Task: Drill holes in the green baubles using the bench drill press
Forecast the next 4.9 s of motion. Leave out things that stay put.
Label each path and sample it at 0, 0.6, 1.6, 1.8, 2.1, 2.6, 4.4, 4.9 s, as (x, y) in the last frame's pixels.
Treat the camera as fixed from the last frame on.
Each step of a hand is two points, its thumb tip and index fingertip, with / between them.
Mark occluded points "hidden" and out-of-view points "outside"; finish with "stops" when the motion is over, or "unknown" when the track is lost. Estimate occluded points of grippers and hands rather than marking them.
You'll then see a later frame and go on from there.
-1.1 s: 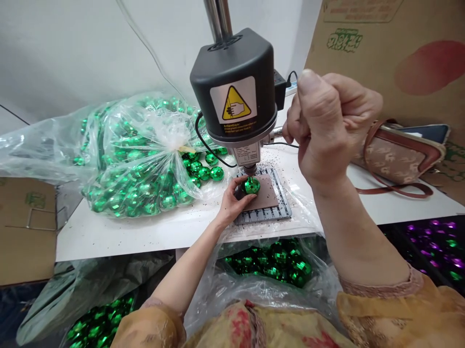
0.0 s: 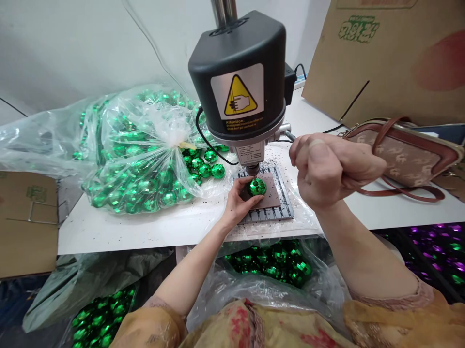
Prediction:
green faceted bauble: (218, 171) (218, 171) (221, 171) (214, 169) (241, 187) (252, 185) (256, 188) hidden
left hand: (264, 195)/(253, 180) (264, 194)/(252, 179) (226, 179)/(228, 169) (221, 170)/(216, 163) (242, 187)/(238, 176) (257, 189)/(249, 175) (263, 191)/(255, 178) (270, 243)/(263, 221)
right hand: (308, 143)/(326, 174) (309, 111)/(317, 160) (318, 60)/(319, 133) (321, 59)/(321, 131) (325, 57)/(321, 128) (341, 57)/(319, 130) (311, 121)/(318, 167) (310, 40)/(322, 108)

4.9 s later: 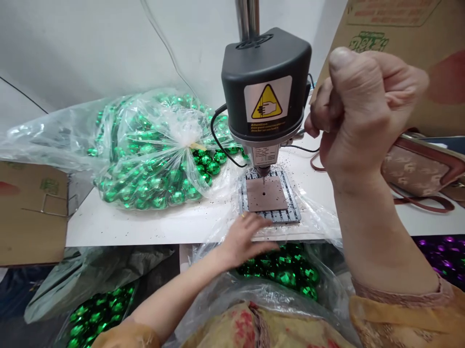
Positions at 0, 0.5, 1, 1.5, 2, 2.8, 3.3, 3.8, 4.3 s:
green faceted bauble: (214, 168) (226, 167) (260, 184) (260, 183) (264, 188) (268, 188) (267, 188) (268, 188) hidden
left hand: (277, 244)/(270, 222) (231, 175)/(226, 162) (259, 183)/(257, 176) (252, 179)/(255, 175) (265, 190)/(264, 178) (270, 196)/(262, 180) (271, 196)/(262, 180) (270, 194)/(261, 179) (264, 227)/(263, 210)
right hand: (334, 55)/(340, 114) (342, 44)/(334, 118) (344, 52)/(341, 120) (359, 40)/(341, 117) (346, 54)/(325, 116) (340, 104)/(343, 158) (334, 138)/(339, 172) unknown

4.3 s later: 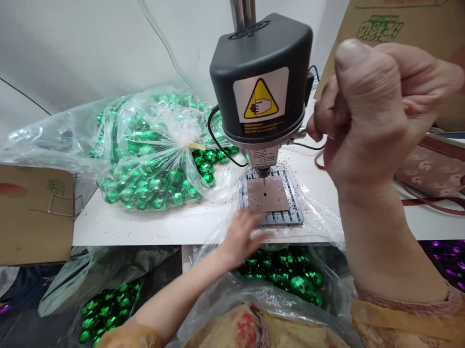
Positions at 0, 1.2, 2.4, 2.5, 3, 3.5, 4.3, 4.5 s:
green faceted bauble: (208, 180) (264, 185) (270, 189) (271, 189) (269, 190) (269, 191) hidden hidden
left hand: (264, 230)/(264, 212) (262, 186)/(256, 177) (274, 196)/(263, 182) (273, 196)/(263, 182) (272, 196)/(263, 182) (273, 196)/(263, 181) (226, 180)/(224, 172) (226, 171)/(222, 163)

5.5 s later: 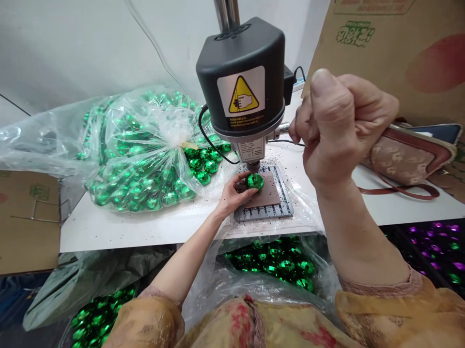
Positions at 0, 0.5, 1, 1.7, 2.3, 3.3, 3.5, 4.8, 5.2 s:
green faceted bauble: (211, 166) (211, 166) (211, 166) (211, 166) (211, 166) (236, 175) (245, 177) (256, 183) (256, 183)
left hand: (258, 189)/(251, 174) (264, 193)/(255, 177) (264, 193)/(254, 178) (265, 193)/(254, 178) (237, 239)/(240, 229) (231, 168)/(232, 167) (244, 174)/(241, 170) (261, 192)/(254, 177) (261, 192)/(254, 178)
right hand: (321, 70)/(321, 131) (317, 85)/(323, 140) (317, 128)/(324, 164) unknown

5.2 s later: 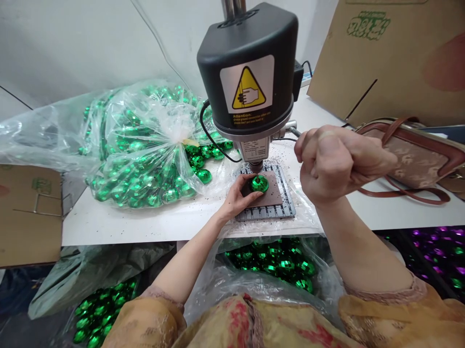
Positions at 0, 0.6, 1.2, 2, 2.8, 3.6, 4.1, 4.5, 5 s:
green faceted bauble: (204, 177) (204, 177) (204, 177) (245, 184) (261, 186) (260, 185) (260, 185) (260, 186) hidden
metal drill press feed lever: (294, 131) (294, 129) (293, 123) (299, 124) (301, 124) (295, 130) (296, 133) (296, 134) (292, 129)
left hand: (263, 192)/(256, 177) (264, 192)/(257, 176) (250, 264)/(254, 246) (249, 186)/(244, 171) (265, 193)/(259, 175) (266, 195)/(255, 176) (266, 195)/(256, 176) (267, 194)/(256, 176) (257, 277)/(259, 258)
right hand: (318, 139)/(333, 172) (317, 110)/(325, 160) (319, 19)/(324, 88) unknown

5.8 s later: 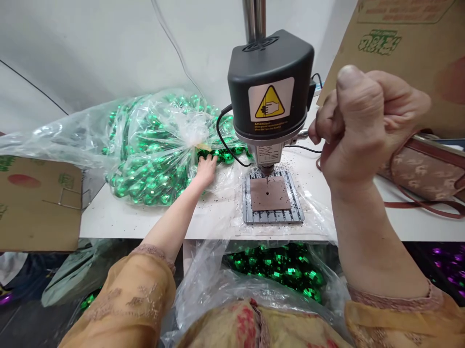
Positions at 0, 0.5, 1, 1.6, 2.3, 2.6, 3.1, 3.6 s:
green faceted bauble: (210, 158) (248, 179) (262, 185) (268, 188) (269, 189) (268, 189) (261, 220) hidden
left hand: (214, 169)/(217, 161) (248, 175)/(250, 172) (267, 189)/(261, 175) (275, 197)/(266, 180) (276, 198)/(266, 180) (276, 197)/(265, 180) (271, 230)/(262, 210) (228, 193)/(235, 189)
right hand: (346, 66)/(336, 128) (344, 76)/(336, 132) (353, 72)/(339, 128) (356, 75)/(343, 136) (328, 149)/(340, 178) (318, 168)/(333, 187) unknown

